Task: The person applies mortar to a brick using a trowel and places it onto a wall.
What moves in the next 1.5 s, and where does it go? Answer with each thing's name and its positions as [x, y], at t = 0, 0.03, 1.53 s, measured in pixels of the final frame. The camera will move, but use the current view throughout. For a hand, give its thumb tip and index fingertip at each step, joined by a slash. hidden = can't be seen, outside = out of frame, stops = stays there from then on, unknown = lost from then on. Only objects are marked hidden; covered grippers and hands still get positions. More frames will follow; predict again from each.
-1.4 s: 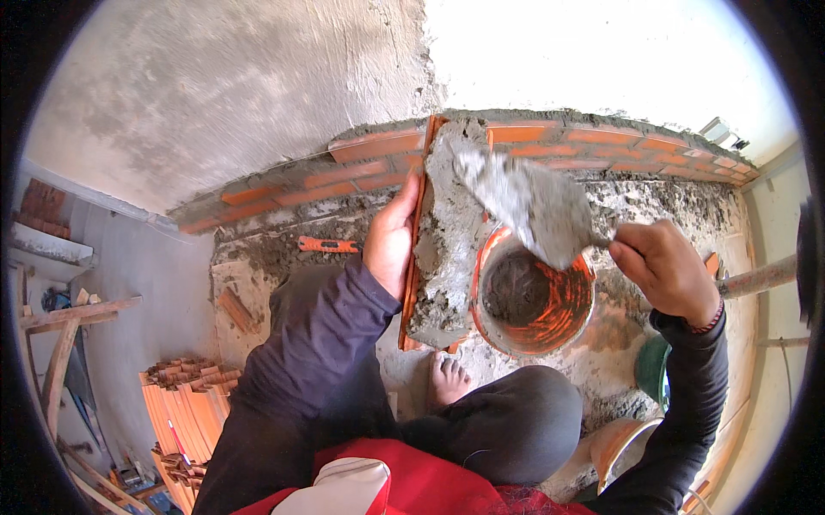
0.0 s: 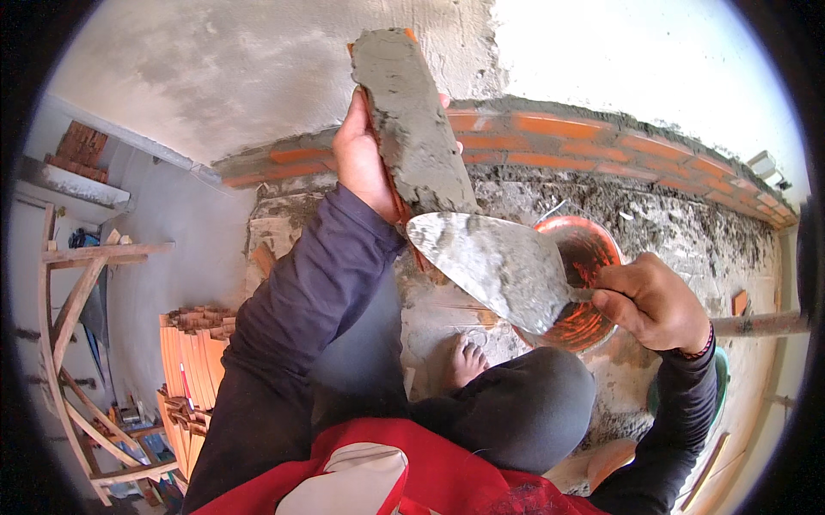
mortar-covered orange brick: [410, 135] [401, 133] [342, 168]
metal masonry trowel: [513, 273] [514, 264] [579, 308]
left hand: [360, 91]/[422, 80] [354, 88]/[415, 77] [301, 165]/[323, 156]
right hand: [600, 294]/[624, 304] [603, 296]/[626, 305] [624, 299]/[633, 298]

